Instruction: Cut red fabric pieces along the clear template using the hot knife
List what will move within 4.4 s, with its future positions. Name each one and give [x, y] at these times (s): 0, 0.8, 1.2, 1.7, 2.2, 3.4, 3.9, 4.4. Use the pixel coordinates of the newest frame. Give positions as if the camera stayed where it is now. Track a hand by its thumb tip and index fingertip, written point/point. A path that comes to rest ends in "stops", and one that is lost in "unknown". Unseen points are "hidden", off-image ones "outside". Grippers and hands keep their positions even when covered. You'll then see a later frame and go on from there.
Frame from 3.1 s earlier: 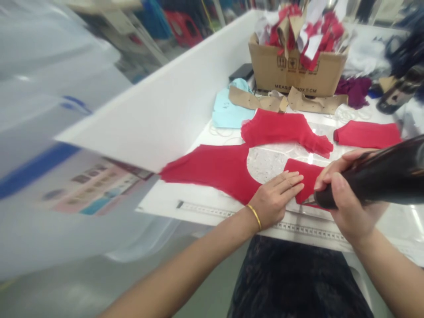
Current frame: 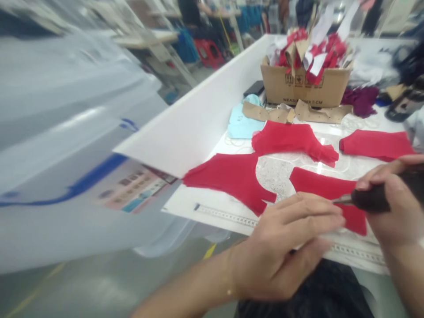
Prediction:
black hot knife: [397, 192] [347, 120] [344, 121] [339, 132] [344, 146] [371, 162] hidden hidden
left hand: [321, 245]/[331, 221] [323, 236]/[312, 193] [322, 235]/[310, 194] [318, 229]/[307, 196] [311, 233]/[307, 208] [300, 227]/[305, 216] [316, 204]/[315, 191] [322, 204]/[320, 189]
right hand: [378, 175]/[402, 162] [307, 128]/[321, 121] [306, 128]/[319, 120] [297, 141]/[309, 131] [304, 152]/[316, 139] [329, 159]/[344, 147] unknown

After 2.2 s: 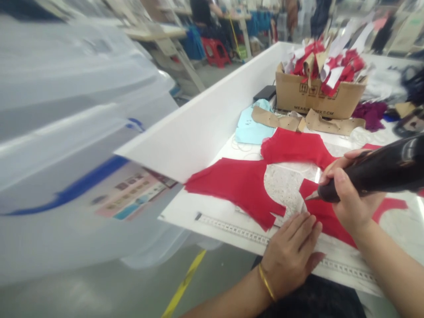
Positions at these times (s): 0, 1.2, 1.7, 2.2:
black hot knife: [378, 170] [408, 191] hidden hidden
left hand: [326, 255]/[320, 225] [315, 247]/[320, 235] [329, 221]/[327, 206] [337, 222]/[332, 205]
right hand: [329, 170]/[345, 159] [358, 181]/[377, 171] unknown

